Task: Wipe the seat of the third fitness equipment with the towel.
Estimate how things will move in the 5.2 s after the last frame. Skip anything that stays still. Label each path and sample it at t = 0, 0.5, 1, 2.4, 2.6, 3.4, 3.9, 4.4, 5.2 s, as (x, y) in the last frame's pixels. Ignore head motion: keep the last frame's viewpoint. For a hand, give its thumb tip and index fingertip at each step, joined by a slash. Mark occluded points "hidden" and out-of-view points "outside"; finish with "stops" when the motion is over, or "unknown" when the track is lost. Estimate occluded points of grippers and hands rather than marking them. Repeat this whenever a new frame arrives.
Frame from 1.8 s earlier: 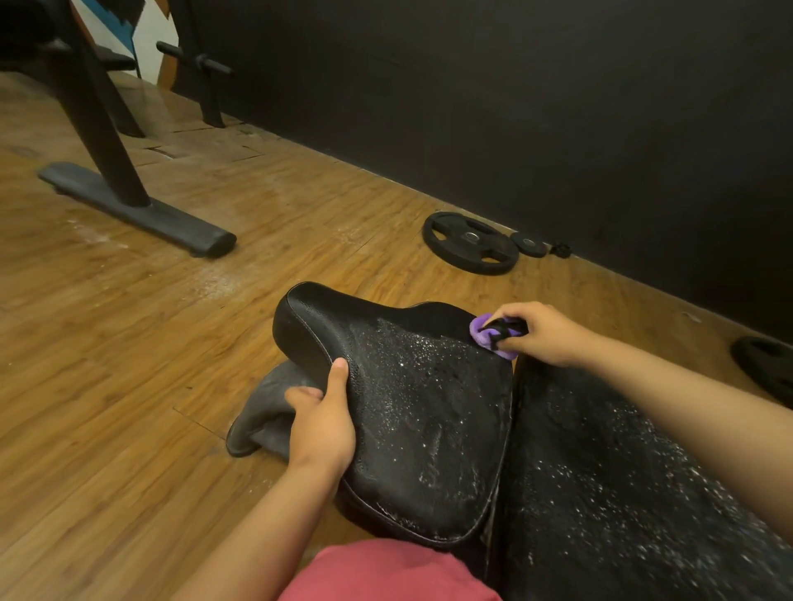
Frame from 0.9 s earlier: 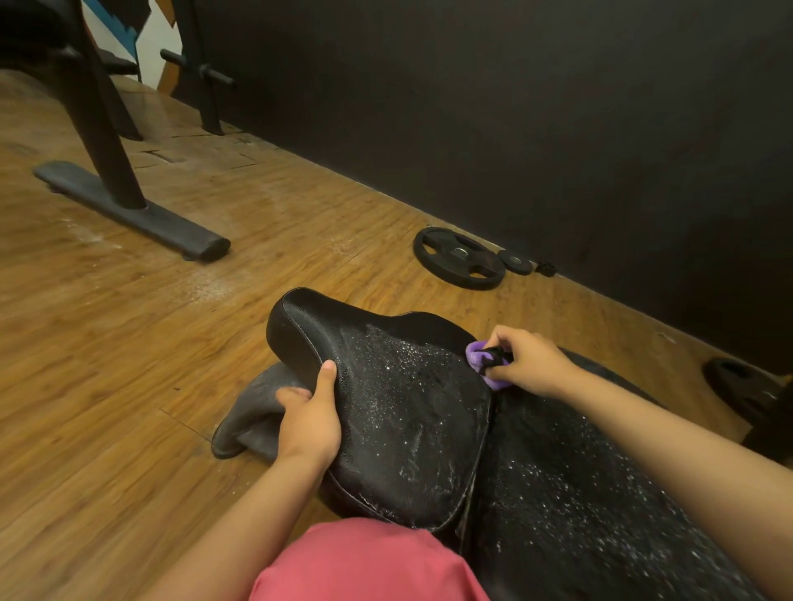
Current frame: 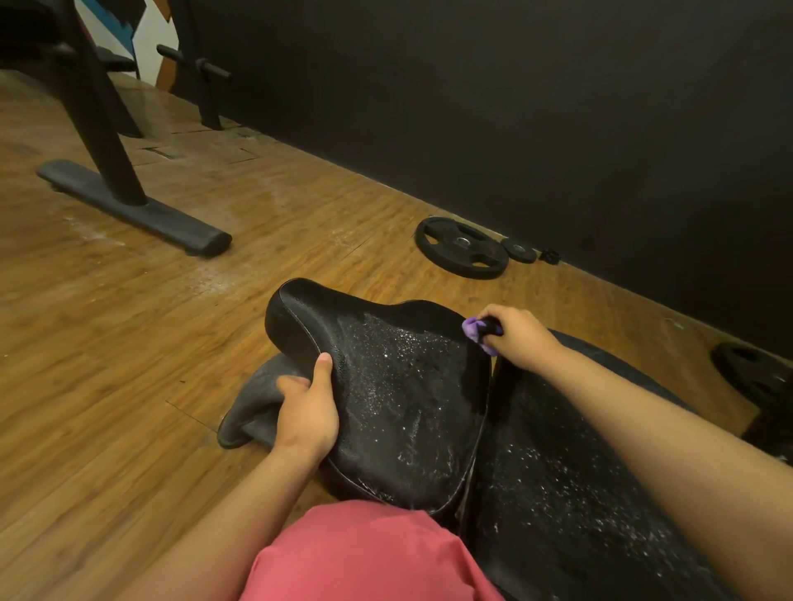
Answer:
purple and black towel: (481, 331) (469, 391) (440, 330) (442, 315) (398, 318) (403, 306) (386, 353) (344, 300) (316, 298)
right hand: (488, 341)/(476, 333) (465, 403)/(457, 390) (443, 331)/(441, 328) (439, 318)/(440, 314) (394, 321)/(395, 312) (399, 310)/(398, 301) (379, 365)/(370, 349) (341, 306)/(335, 299) (313, 305)/(306, 296)

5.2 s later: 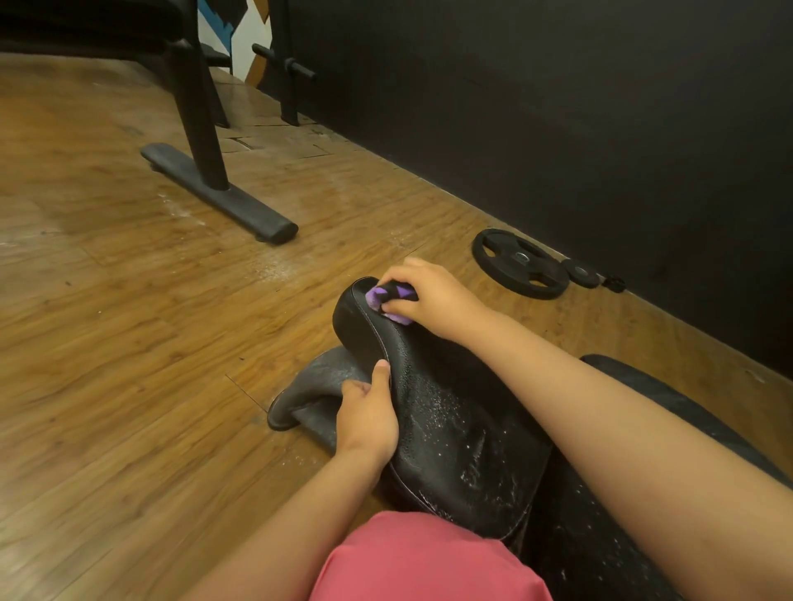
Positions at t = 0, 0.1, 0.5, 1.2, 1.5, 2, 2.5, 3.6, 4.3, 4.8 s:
purple and black towel: (389, 299) (386, 297) (410, 339) (444, 420) (444, 430) (447, 393) (476, 368) (538, 420) (559, 401) (554, 469)
left hand: (378, 355)/(381, 390) (369, 356)/(377, 382) (375, 364)/(378, 385) (396, 375)/(393, 403) (414, 384)/(398, 411) (406, 375)/(390, 400) (404, 382)/(395, 414) (407, 386)/(397, 418) stops
right hand: (386, 306)/(379, 295) (381, 304)/(377, 291) (402, 353)/(393, 338) (425, 436)/(420, 412) (427, 434)/(421, 410) (433, 396)/(440, 378) (466, 365)/(474, 354) (519, 425)/(537, 412) (554, 414)/(562, 406) (545, 485)/(555, 471)

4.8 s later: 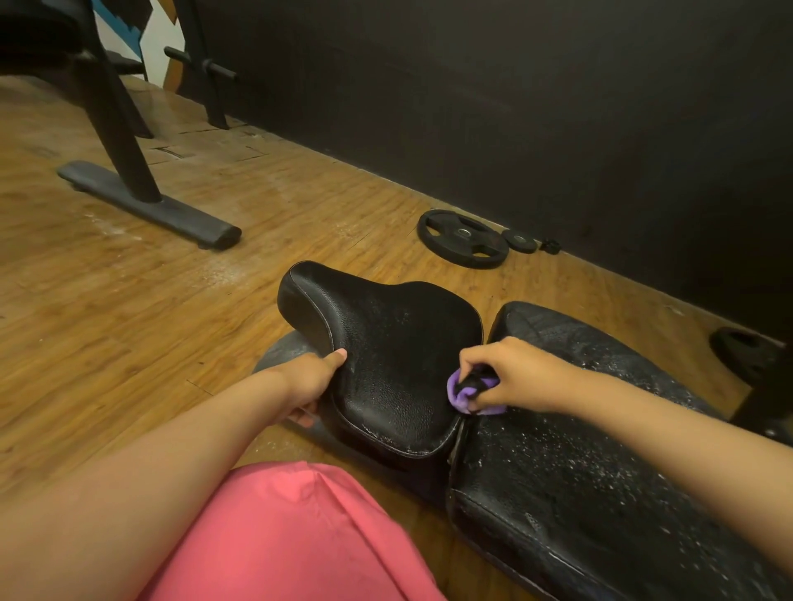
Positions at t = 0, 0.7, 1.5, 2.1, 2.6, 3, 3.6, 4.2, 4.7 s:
purple and black towel: (472, 390) (489, 380) (475, 380) (434, 401) (467, 399) (463, 409) (435, 444) (404, 441) (347, 373)
right hand: (467, 405)/(472, 392) (485, 377)/(472, 381) (472, 388)/(461, 380) (428, 408)/(416, 394) (460, 404)/(462, 384) (458, 410)/(461, 394) (427, 444)/(434, 429) (392, 441)/(406, 422) (335, 374)/(346, 349)

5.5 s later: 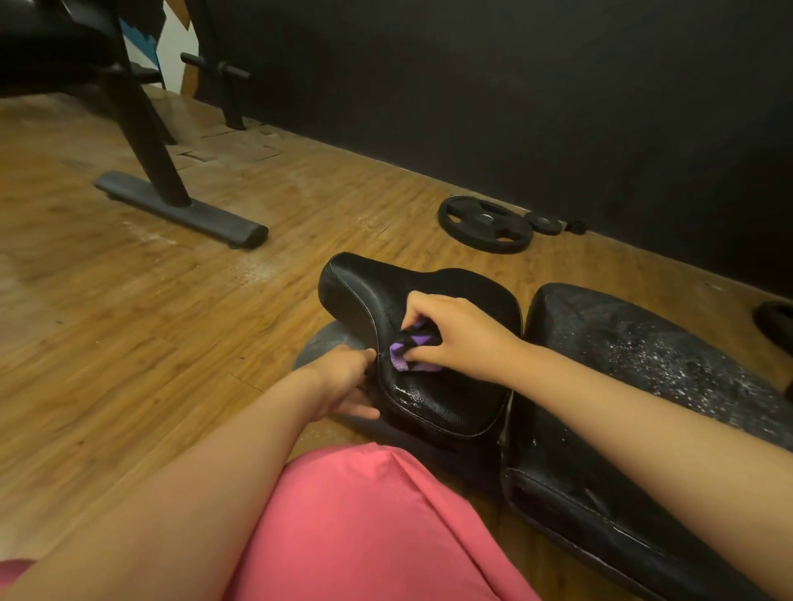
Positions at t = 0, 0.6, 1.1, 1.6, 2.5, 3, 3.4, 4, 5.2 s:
purple and black towel: (414, 348) (409, 290) (441, 303) (454, 267) (453, 329) (455, 294) (517, 276) outside outside
left hand: (379, 354)/(383, 363) (369, 348)/(385, 368) (387, 330)/(369, 350) (383, 322)/(360, 333) (397, 324)/(379, 298) (410, 296)/(407, 278) (465, 279)/(468, 267) (628, 444)/(604, 400) (599, 537)/(547, 390)
right hand: (402, 358)/(408, 332) (399, 293)/(408, 272) (432, 310)/(428, 286) (451, 263)/(456, 249) (445, 334)/(453, 314) (444, 290)/(451, 280) (509, 268)/(525, 258) (775, 547)/outside outside

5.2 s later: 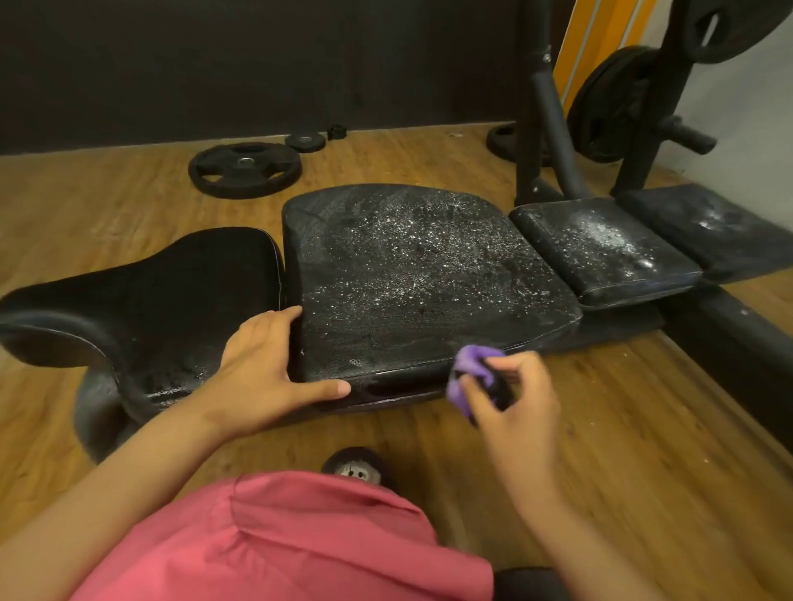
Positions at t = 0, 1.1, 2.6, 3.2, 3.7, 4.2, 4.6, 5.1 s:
purple and black towel: (477, 379) (592, 336) (418, 405) (419, 388) (355, 396) (352, 377) (343, 369) (352, 381)
left hand: (348, 395)/(302, 301) (346, 366)/(304, 309) (335, 367)/(306, 308) (326, 357)/(301, 318) (314, 344)/(293, 356) (371, 430)/(341, 382) (351, 386)/(318, 367) (358, 381)/(334, 375)
right hand: (466, 381)/(482, 374) (584, 332)/(597, 318) (411, 408)/(424, 403) (415, 391)/(422, 383) (344, 392)/(365, 381) (358, 396)/(349, 364) (439, 364)/(425, 353) (439, 356)/(428, 348)

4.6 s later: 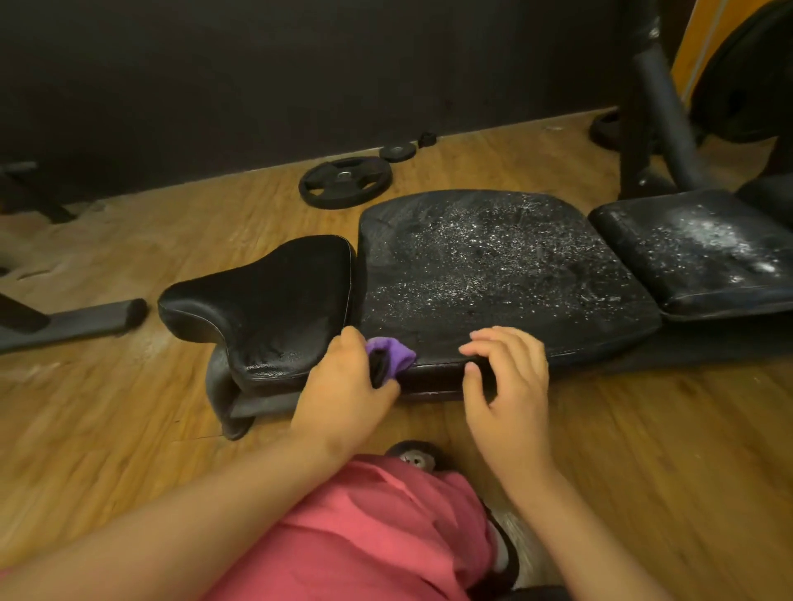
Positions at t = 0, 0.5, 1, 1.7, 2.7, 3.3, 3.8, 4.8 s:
purple and black towel: (388, 359) (398, 371) (344, 391) (469, 379) (619, 338) (374, 348) (355, 353) (387, 191)
left hand: (394, 375)/(367, 356) (402, 371)/(383, 364) (352, 390)/(352, 390) (472, 371)/(453, 378) (345, 343)/(340, 316) (318, 321)/(322, 303) (309, 306)/(317, 301) (329, 245)/(329, 233)
right hand: (475, 362)/(464, 351) (479, 355)/(471, 347) (478, 356)/(473, 347) (464, 425)/(476, 381) (610, 343)/(624, 326) (364, 357)/(360, 339) (349, 367)/(338, 349) (379, 189)/(384, 185)

